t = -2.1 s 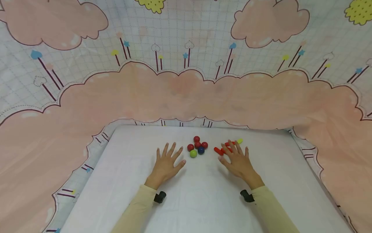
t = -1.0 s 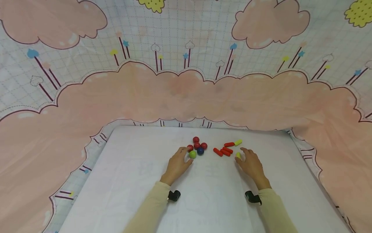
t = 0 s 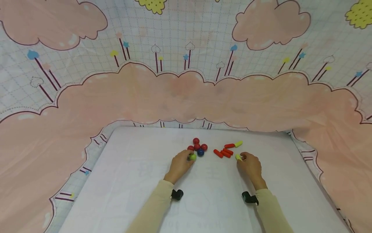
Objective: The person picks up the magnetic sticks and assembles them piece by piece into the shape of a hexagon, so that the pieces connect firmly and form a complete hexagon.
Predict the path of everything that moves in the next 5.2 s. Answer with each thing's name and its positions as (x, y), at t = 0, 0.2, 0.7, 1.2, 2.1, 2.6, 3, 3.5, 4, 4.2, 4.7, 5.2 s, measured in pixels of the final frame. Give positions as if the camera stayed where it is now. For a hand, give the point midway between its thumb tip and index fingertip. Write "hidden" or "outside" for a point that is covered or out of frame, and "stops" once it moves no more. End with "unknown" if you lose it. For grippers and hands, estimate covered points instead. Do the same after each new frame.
green magnetic ball: (193, 157) (193, 157) (192, 152) (191, 153) (192, 159) (192, 160) (186, 165) (182, 168) (179, 168) stops
yellow-green magnetic stick: (238, 157) (238, 156) (230, 152) (222, 154) (206, 160) (203, 162) (197, 164) (192, 166) (189, 164) stops
left hand: (190, 158) (190, 157) (189, 152) (188, 153) (187, 159) (188, 160) (190, 164) (188, 167) stops
right hand: (236, 158) (234, 156) (226, 151) (218, 154) (200, 161) (199, 163) (195, 164) (194, 163) (203, 157) (206, 154) (206, 153) (199, 152)

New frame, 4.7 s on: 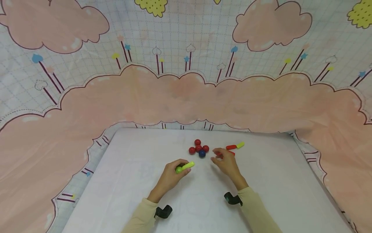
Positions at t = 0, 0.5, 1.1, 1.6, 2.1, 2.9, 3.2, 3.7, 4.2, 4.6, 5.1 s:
yellow-green magnetic stick: (188, 166) (189, 166) (187, 165) (186, 165) (186, 165) (188, 165) (186, 170) (183, 171) stops
blue magnetic ball: (202, 154) (202, 154) (202, 155) (202, 154) (201, 155) (198, 159) (193, 164) (188, 165) stops
right hand: (208, 155) (200, 154) (198, 155) (198, 155) (198, 155) (194, 159) (192, 162) (197, 160) (210, 155) (219, 153) (227, 153)

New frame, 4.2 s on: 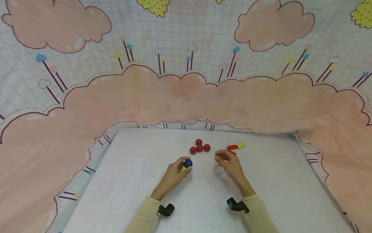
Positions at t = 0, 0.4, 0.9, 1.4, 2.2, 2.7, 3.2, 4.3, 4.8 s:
red magnetic stick: (231, 153) (231, 153) (231, 153) (231, 153) (231, 152) (232, 152) (230, 149) (217, 153) (209, 159)
right hand: (211, 155) (220, 153) (228, 153) (229, 154) (229, 153) (230, 153) (228, 150) (217, 154) (208, 158)

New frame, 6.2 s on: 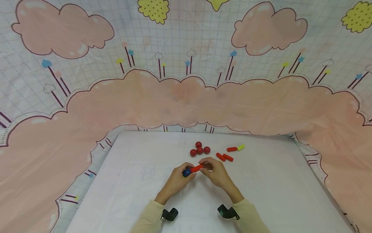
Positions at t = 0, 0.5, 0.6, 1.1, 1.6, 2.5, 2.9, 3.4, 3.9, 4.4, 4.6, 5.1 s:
blue magnetic ball: (187, 172) (182, 172) (181, 171) (179, 171) (181, 170) stops
red magnetic stick: (196, 168) (192, 167) (191, 167) stops
red magnetic ball: (207, 150) (207, 150) (207, 150) (207, 150) (207, 150) (208, 148) (209, 147) (209, 150) (207, 155) (203, 159) (202, 159) (199, 160)
left hand: (192, 171) (188, 169) (187, 168) stops
right hand: (196, 166) (201, 162) (203, 160) (207, 154) (204, 148) (204, 147) (205, 146) (204, 149) (204, 154) (201, 157) (199, 157) (196, 158)

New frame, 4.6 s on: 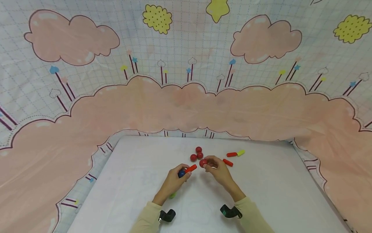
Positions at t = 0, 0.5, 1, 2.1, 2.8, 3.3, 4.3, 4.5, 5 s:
green magnetic ball: (173, 196) (173, 197) hidden (174, 202) (169, 204) stops
red magnetic stick: (191, 168) (192, 169) (192, 169) (189, 171) (186, 173) stops
red magnetic ball: (203, 163) (200, 164) (200, 167) (196, 165) (193, 169) stops
right hand: (199, 162) (197, 163) (197, 166) (193, 164) (193, 166) (202, 159) (227, 159) (228, 161) (228, 163)

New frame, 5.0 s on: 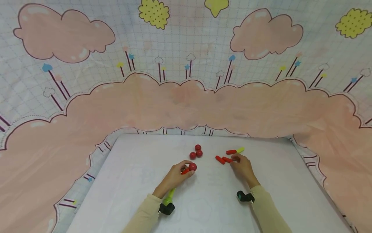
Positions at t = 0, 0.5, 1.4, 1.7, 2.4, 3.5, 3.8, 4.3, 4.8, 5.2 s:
red magnetic ball: (193, 167) (192, 167) (192, 167) (192, 167) (194, 168) (189, 172) stops
red magnetic stick: (227, 160) (228, 159) (217, 159) (213, 161) (205, 167) (198, 169) stops
right hand: (227, 160) (228, 160) (218, 158) (213, 160) (205, 166) (200, 165) (202, 160) (198, 153) stops

